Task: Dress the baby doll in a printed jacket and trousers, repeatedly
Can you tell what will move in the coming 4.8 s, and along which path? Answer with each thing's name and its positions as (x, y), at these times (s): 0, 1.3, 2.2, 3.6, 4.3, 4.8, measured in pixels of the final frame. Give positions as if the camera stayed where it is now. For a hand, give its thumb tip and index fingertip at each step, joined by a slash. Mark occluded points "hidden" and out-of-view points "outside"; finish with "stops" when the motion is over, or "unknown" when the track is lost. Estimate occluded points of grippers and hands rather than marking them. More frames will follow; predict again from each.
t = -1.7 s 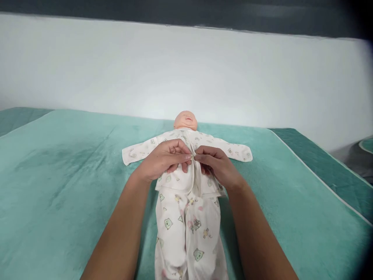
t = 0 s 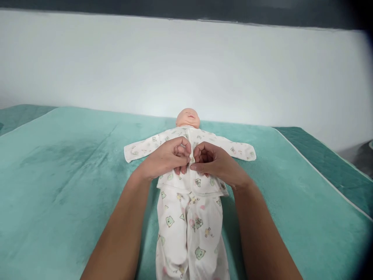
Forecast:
white printed baby jacket: (191, 159) (190, 159) (189, 157) (187, 163) stops
left hand: (187, 163)/(189, 155) (176, 140)/(179, 139) (122, 154)/(128, 145) (119, 156)/(124, 147) (123, 165)/(122, 154) (123, 165)/(123, 155)
right hand: (192, 168)/(197, 160) (204, 143)/(201, 133) (249, 151)/(249, 147) (185, 163)/(180, 153) (159, 202)/(159, 211) (219, 200)/(220, 182)

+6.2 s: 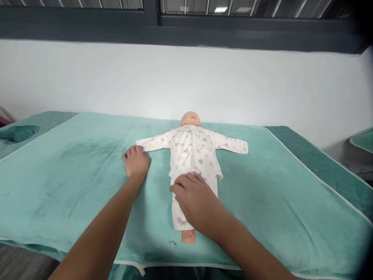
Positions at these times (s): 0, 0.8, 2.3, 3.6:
white printed baby trousers: (192, 198) (196, 201) (197, 204) (202, 200)
left hand: (143, 153)/(142, 148) (143, 153)/(142, 148) (143, 153)/(142, 148) (169, 149)/(171, 149)
right hand: (185, 197)/(176, 197) (198, 237)/(190, 235) (233, 254)/(230, 253) (212, 145)/(206, 150)

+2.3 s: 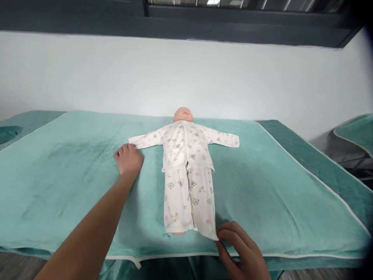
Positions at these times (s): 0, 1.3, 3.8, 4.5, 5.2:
white printed baby trousers: (189, 198) (188, 186) stops
bundle of white clothes with teal print: hidden hidden (75, 239) (155, 178) (248, 161)
left hand: (135, 151)/(134, 146) (160, 146)/(163, 146) (100, 235)/(69, 227) (164, 186)/(161, 162) (163, 148)/(168, 143)
right hand: (222, 242)/(219, 242) (203, 140)/(198, 146) (251, 209)/(226, 183) (160, 201)/(167, 169) (236, 165)/(243, 148)

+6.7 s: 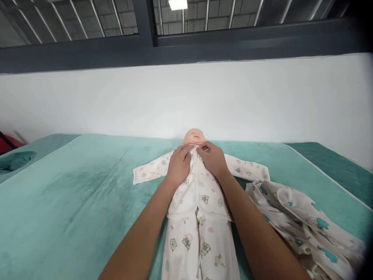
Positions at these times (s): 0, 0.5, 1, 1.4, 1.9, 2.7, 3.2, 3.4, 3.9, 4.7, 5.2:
baby doll: (196, 193) (196, 193) (196, 193) (196, 193) (196, 193) (196, 193) (196, 193) (196, 193) (197, 182) (200, 177) (196, 177)
left hand: (189, 152)/(196, 146) (192, 167)/(200, 164) (198, 181)/(201, 178) (201, 182)/(198, 183) (170, 166)/(167, 167) (173, 161)/(179, 151) (160, 161)/(163, 155) (160, 161)/(164, 155) (160, 161)/(163, 155) (160, 166)/(160, 151) (154, 166)/(155, 154)
right hand: (200, 148)/(200, 151) (202, 154)/(201, 153) (202, 172)/(201, 174) (203, 171)/(201, 173) (222, 167)/(220, 169) (213, 156)/(205, 151) (222, 151)/(215, 144) (181, 158)/(176, 154) (167, 164)/(168, 160) (175, 157)/(171, 156) (217, 156)/(210, 149)

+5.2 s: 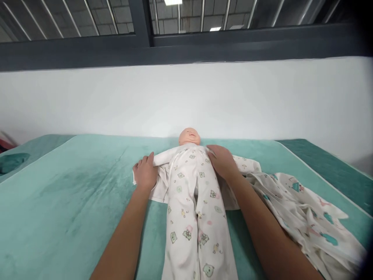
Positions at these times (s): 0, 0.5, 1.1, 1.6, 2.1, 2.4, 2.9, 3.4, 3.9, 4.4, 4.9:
baby doll: (193, 175) (193, 175) (193, 178) (186, 179) (182, 177) (180, 176) (182, 176) (187, 179) stops
white printed baby jacket: (194, 175) (202, 174) (224, 178) (222, 176) (220, 175) (220, 175) (221, 175) (190, 175) stops
white printed baby trousers: (196, 218) (196, 218) (196, 218) (196, 218) (196, 218) (196, 218) (196, 218) (196, 218) (184, 219) (191, 237) (193, 255)
left hand: (153, 165)/(153, 153) (189, 154)/(196, 149) (214, 160)/(216, 157) (206, 153)/(209, 149) (200, 149)/(204, 145) (198, 148)/(202, 146) (201, 151)/(205, 148) (204, 156)/(205, 152) (179, 164)/(173, 157) (173, 164)/(171, 166) (168, 206)/(164, 196)
right hand: (213, 154)/(207, 148) (224, 158)/(225, 153) (230, 155)/(229, 157) (235, 153)/(232, 156) (232, 153)/(229, 155) (230, 158)/(232, 154) (235, 156)/(236, 150) (226, 151)/(223, 145) (195, 164)/(197, 157) (202, 165)/(212, 173) (209, 209)/(208, 199)

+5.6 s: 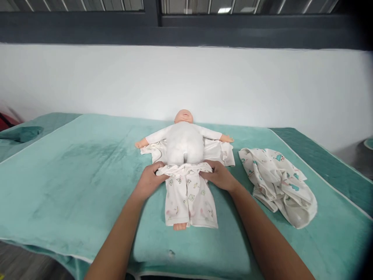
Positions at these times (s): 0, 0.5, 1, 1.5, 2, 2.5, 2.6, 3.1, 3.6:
baby doll: (185, 149) (185, 149) (185, 149) (185, 149) (185, 149) (185, 149) (185, 149) (179, 144) (120, 141)
white printed baby trousers: (188, 193) (189, 197) (189, 205) (193, 248) (123, 275) (141, 202) stops
left hand: (168, 175)/(164, 174) (172, 188)/(168, 184) (178, 244)/(170, 188) outside/(170, 252) (75, 252)/(77, 250) (157, 174)/(157, 165) (165, 169)/(165, 164) (165, 142)/(159, 144) (103, 141)/(107, 142)
right hand: (202, 174)/(202, 173) (201, 187)/(205, 186) (203, 246)/(203, 195) (222, 279)/(219, 265) outside/(147, 270) (166, 144)/(170, 145) (178, 136)/(180, 134) (177, 117)/(182, 120) (128, 120)/(134, 115)

